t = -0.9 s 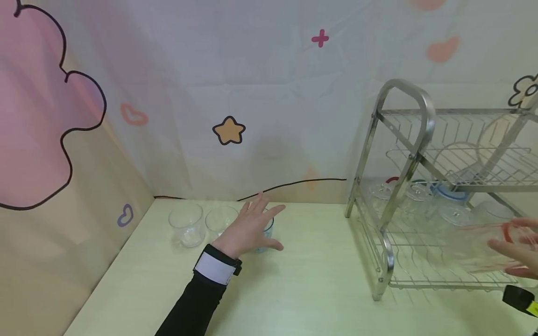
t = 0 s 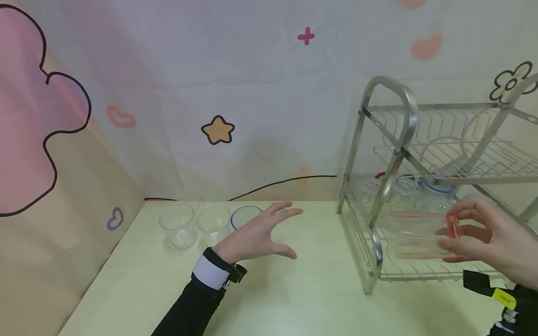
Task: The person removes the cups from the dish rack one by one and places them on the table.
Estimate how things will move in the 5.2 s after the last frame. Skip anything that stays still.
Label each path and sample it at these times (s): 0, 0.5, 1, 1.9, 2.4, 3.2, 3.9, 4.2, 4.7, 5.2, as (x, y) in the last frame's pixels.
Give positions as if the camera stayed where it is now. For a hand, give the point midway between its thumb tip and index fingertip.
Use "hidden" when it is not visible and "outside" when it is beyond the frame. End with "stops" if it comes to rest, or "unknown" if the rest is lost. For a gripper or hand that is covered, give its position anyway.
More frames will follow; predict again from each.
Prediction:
pink translucent glass: (425, 235) (402, 243) (366, 243) (331, 236) (327, 234) (294, 228) (271, 239) (260, 242) (236, 254) (214, 257)
left hand: (301, 230) (320, 239) (327, 243) (322, 236) (318, 233) (293, 227) (275, 235) (268, 239) (248, 250) (232, 251)
right hand: (432, 223) (415, 230) (385, 227) (354, 224) (343, 224) (396, 213) (419, 199) (417, 198) (424, 195) (423, 200)

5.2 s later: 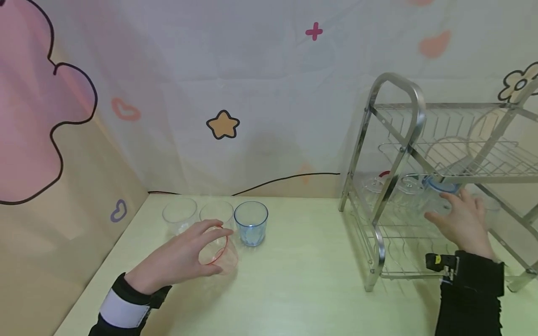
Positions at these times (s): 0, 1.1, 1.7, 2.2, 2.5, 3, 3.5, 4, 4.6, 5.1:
pink translucent glass: (217, 251) (194, 244) (191, 242) (190, 243) stops
clear faceted glass: (437, 213) (435, 215) (437, 215) (435, 209) (437, 206) (437, 204) (440, 208) (448, 210) (442, 221) (428, 226)
left hand: (235, 246) (214, 234) (211, 232) (211, 231) (210, 231) (214, 232) (224, 234) (250, 238) (273, 233) (292, 230)
right hand: (427, 199) (426, 200) (425, 203) (424, 199) (424, 196) (427, 192) (432, 192) (444, 195) (446, 199) (430, 206)

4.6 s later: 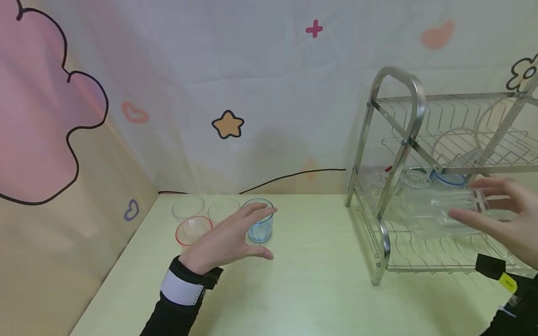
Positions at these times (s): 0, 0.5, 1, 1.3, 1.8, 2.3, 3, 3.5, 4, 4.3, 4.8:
clear faceted glass: (443, 212) (427, 217) (385, 226) (366, 226) (349, 219) (340, 209) (326, 225) (305, 238) (282, 239) (267, 239) (251, 241)
left hand: (278, 228) (296, 225) (311, 217) (319, 217) (331, 221) (329, 209) (319, 222) (303, 233) (284, 233) (271, 233) (256, 234)
right hand: (450, 192) (434, 199) (391, 209) (376, 208) (361, 203) (352, 196) (380, 212) (417, 196) (437, 201) (457, 196) (463, 197)

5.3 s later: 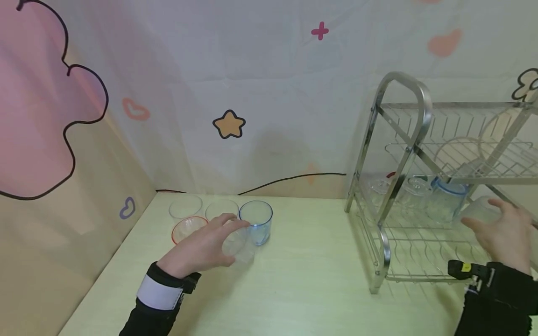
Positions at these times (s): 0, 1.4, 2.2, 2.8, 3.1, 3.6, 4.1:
frosted textured glass: (479, 216) (480, 214) (484, 217) (481, 209) (475, 208) (461, 219) (435, 227)
left hand: (247, 237) (243, 238) (252, 237) (259, 236) (271, 229) (291, 224) (308, 222)
right hand: (474, 206) (474, 202) (481, 194) (491, 186) (483, 185) (467, 198) (441, 207)

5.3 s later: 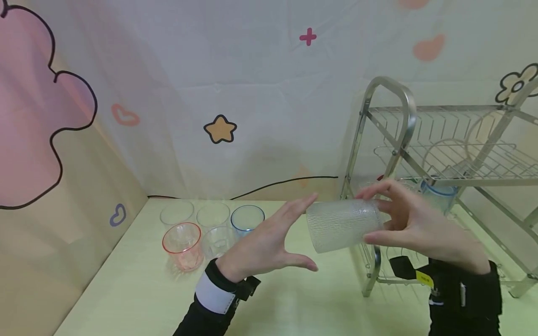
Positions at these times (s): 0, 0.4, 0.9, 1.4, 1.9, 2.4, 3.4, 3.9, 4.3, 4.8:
frosted textured glass: (345, 225) (332, 224) (322, 225) (298, 228) (282, 240) (265, 251) (258, 255) stops
clear thick-bottomed glass: (367, 191) (367, 191) (367, 191) (367, 191) (367, 191) (367, 191) (367, 191) (367, 195) (367, 196) (383, 203)
left hand: (317, 228) (316, 225) (308, 224) (293, 225) (281, 234) (270, 245) (266, 250) (269, 247) (270, 244) (273, 244)
right hand: (361, 214) (349, 214) (352, 217) (395, 209) (399, 195) (403, 189) (369, 187) (363, 191) (366, 196) (380, 197)

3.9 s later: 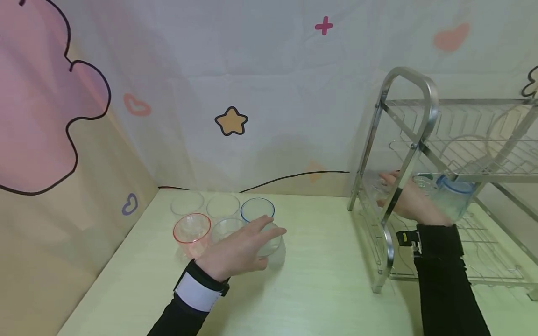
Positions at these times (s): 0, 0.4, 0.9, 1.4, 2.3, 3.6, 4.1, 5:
clear thick-bottomed glass: (382, 191) (381, 192) (398, 199) (407, 196) (421, 196) (447, 205) (451, 213) (406, 228)
left hand: (278, 240) (279, 238) (282, 238) (280, 239) (279, 239) (291, 243) (294, 242) (301, 239)
right hand: (376, 188) (378, 193) (393, 193) (399, 191) (413, 192) (442, 197) (454, 199) (413, 225)

